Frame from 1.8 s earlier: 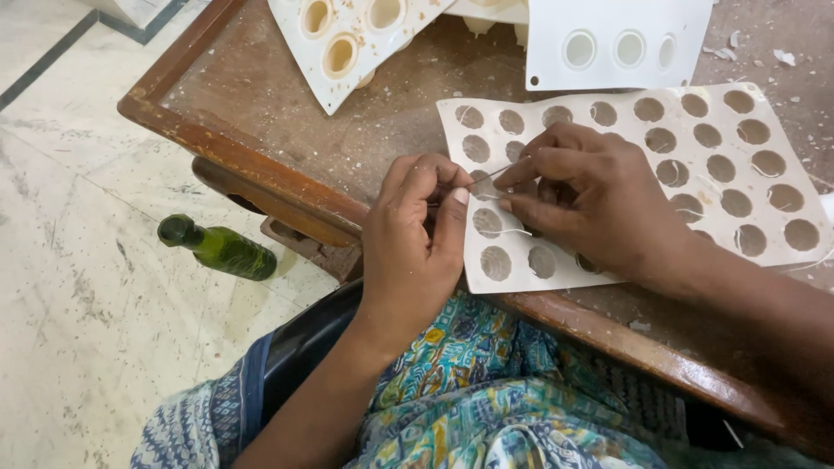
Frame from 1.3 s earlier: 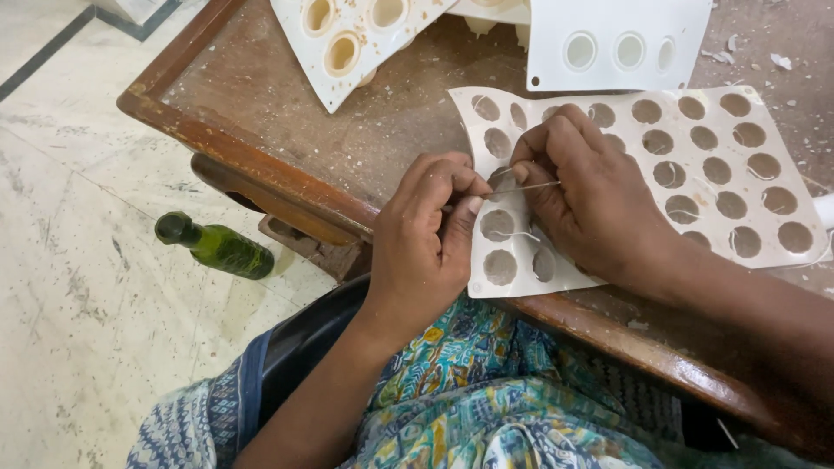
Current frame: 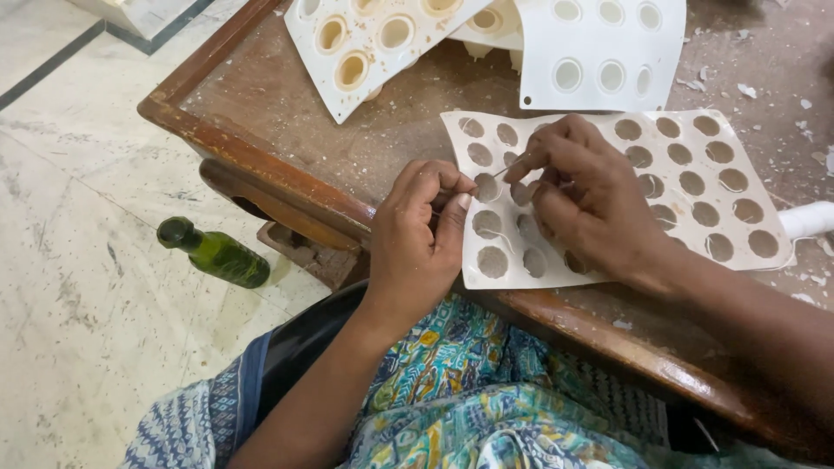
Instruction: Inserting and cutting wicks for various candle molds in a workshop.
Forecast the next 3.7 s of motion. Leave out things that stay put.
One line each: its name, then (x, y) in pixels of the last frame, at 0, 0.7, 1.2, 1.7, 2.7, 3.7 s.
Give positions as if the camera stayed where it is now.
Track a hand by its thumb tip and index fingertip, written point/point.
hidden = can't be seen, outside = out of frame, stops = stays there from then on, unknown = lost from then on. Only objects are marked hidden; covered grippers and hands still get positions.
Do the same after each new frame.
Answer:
left hand: (467, 193)/(463, 189) (465, 197)/(463, 193) (465, 196)/(461, 193) (468, 198)/(467, 193) (469, 183)/(465, 179) (590, 299)/(611, 264)
right hand: (540, 185)/(513, 174) (510, 220)/(488, 215) (527, 219)/(497, 211) (532, 231)/(516, 231) (562, 206)/(527, 205) (712, 298)/(739, 296)

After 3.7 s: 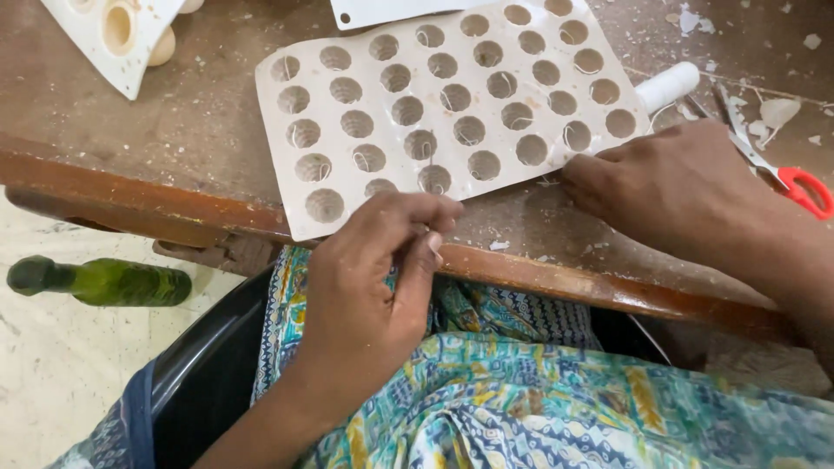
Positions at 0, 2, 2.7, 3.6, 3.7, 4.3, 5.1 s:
long metal needle: hidden (488, 232) (497, 241) (496, 242) (497, 242) (498, 241) (544, 195)
red-handled scissors: (766, 167) outside (630, 297) (630, 301) (630, 301) (631, 311) (713, 301)
left hand: (431, 234)/(438, 189) (508, 263)/(495, 258) (511, 278)/(492, 275) (510, 280)/(490, 275) (510, 280)/(491, 275) (514, 282)/(495, 277) (528, 231)/(526, 236)
right hand: (581, 191)/(606, 182) outside/(811, 332) (708, 345)/(620, 359) (698, 346)/(634, 368) (697, 345)/(632, 368) (673, 342)/(639, 370) (787, 349)/(677, 345)

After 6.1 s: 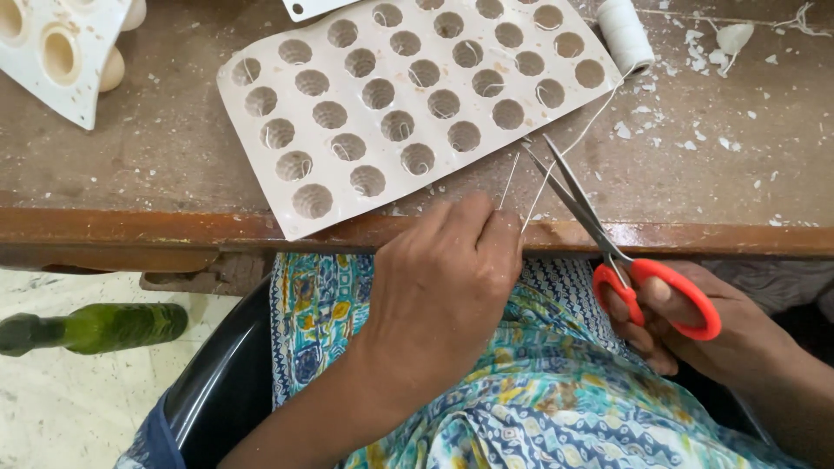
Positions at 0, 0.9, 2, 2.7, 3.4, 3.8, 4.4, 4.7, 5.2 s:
long metal needle: (506, 190) (473, 173) (506, 124) (531, 145) (509, 142) (503, 137) hidden hidden hidden
red-handled scissors: (612, 254) (618, 258) (665, 239) (632, 247) (628, 246) (639, 243) (625, 246) (688, 219) (705, 240)
left hand: (508, 246)/(494, 255) (482, 223)/(472, 228) (491, 178)/(490, 179) (534, 188)/(525, 191) (512, 189)/(507, 185) (499, 193)/(496, 194) (488, 194)/(487, 192) (501, 173)/(498, 175) (583, 146)/(568, 158)
right hand: (649, 276)/(623, 312) (679, 281)/(631, 319) (737, 279)/(662, 317) (682, 269)/(639, 309) (668, 258)/(648, 307) (701, 265)/(654, 309) (664, 264)/(645, 305) (741, 248)/(687, 287) (772, 269)/(695, 305)

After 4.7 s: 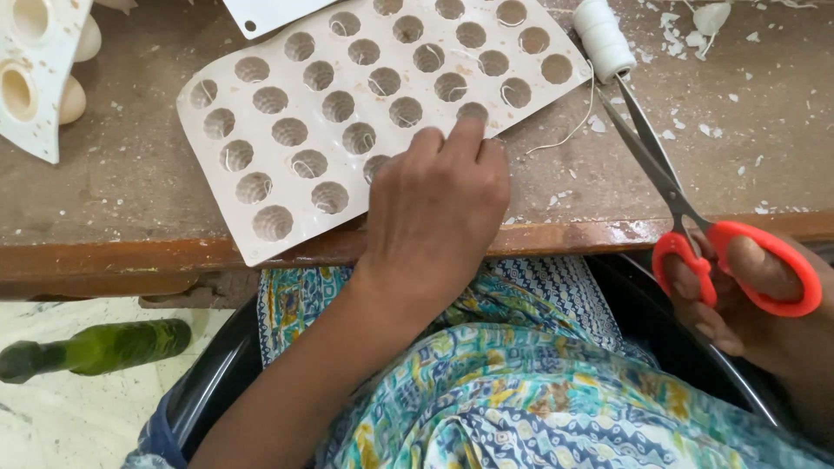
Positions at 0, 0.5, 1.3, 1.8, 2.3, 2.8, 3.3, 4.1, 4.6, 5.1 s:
long metal needle: hidden hidden (543, 145) (517, 141) (491, 133) (483, 137) (483, 163) (466, 136) (486, 130) (508, 123)
red-handled scissors: (680, 208) (700, 229) (627, 231) (639, 219) (652, 225) (630, 249) (615, 242) (655, 227) (682, 223) (617, 255)
left hand: (477, 177)/(474, 180) (560, 144)/(547, 157) (540, 208)/(530, 206) (515, 197)/(511, 190) (491, 190)/(488, 188) (482, 203)/(478, 196) (486, 229)/(474, 221) (448, 201)/(449, 203) (516, 160)/(504, 170) (511, 182)/(507, 179)
right hand: (735, 237)/(685, 278) (768, 256)/(693, 296) (664, 241)/(640, 294) (691, 239)/(655, 294) (700, 242)/(676, 294) (676, 264)/(649, 294) (661, 262)/(640, 299) (692, 250)/(668, 294) (734, 259)/(685, 299) (673, 276)/(632, 318)

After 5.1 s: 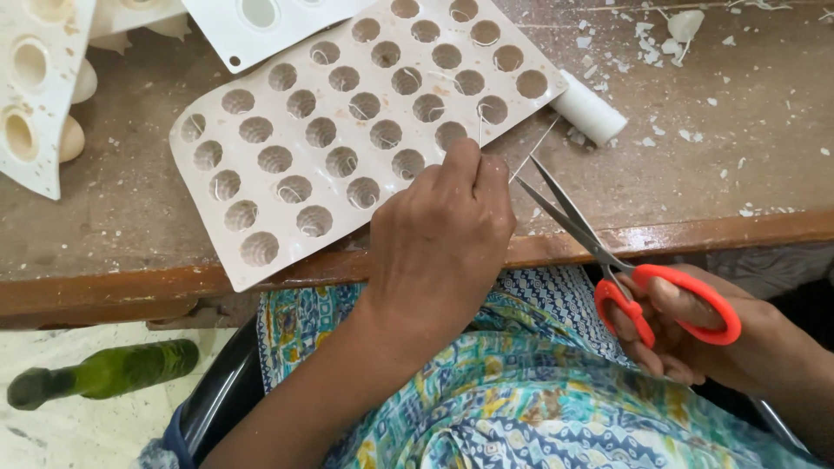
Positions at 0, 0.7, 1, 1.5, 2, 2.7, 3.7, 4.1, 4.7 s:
long metal needle: (480, 141) (455, 135) (484, 157) (488, 163) hidden hidden hidden (190, 182) (157, 233)
red-handled scissors: (606, 259) (607, 256) (611, 236) (601, 250) (663, 224) (620, 251) (727, 97) (612, 106) (612, 106)
left hand: (488, 197)/(482, 195) (464, 198)/(461, 201) (483, 219)/(481, 211) (489, 222)/(487, 212) (465, 175)/(463, 179) (496, 166)/(490, 164) (410, 168)/(406, 167) (191, 228)/(211, 231) (157, 258)/(148, 244)
right hand: (661, 279)/(626, 322) (638, 261)/(632, 310) (670, 250)/(632, 301) (638, 257)/(627, 307) (708, 239)/(674, 291) (663, 265)/(634, 312) (737, 124)/(767, 104) (602, 316)/(590, 287) (393, 304)/(386, 294)

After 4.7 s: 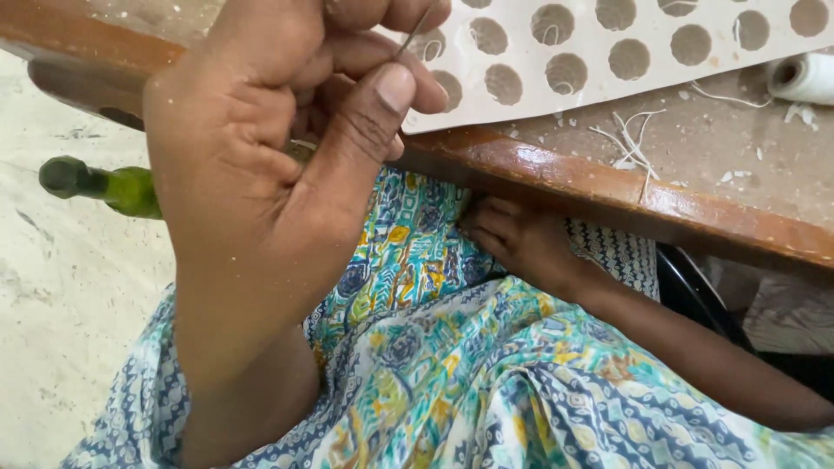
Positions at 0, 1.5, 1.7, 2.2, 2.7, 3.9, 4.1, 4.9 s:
long metal needle: (414, 31) (646, 171) (660, 168) (660, 167) (655, 170) hidden hidden (735, 119)
short white wick piece: hidden hidden (648, 215) (654, 210) (650, 208) hidden hidden (754, 124)
left hand: (399, 66)/(392, 44) (609, 190)/(614, 167) (606, 198)/(614, 179) (605, 203)/(612, 183) (604, 200)/(615, 181) (617, 215)/(633, 176) (612, 223)/(628, 176) outside
right hand: (472, 238)/(468, 225) (654, 199)/(642, 182) (705, 176)/(693, 169) (716, 167)/(694, 157) (714, 161)/(687, 155) (628, 212)/(608, 198) (611, 214)/(592, 202) (791, 96)/(766, 75)

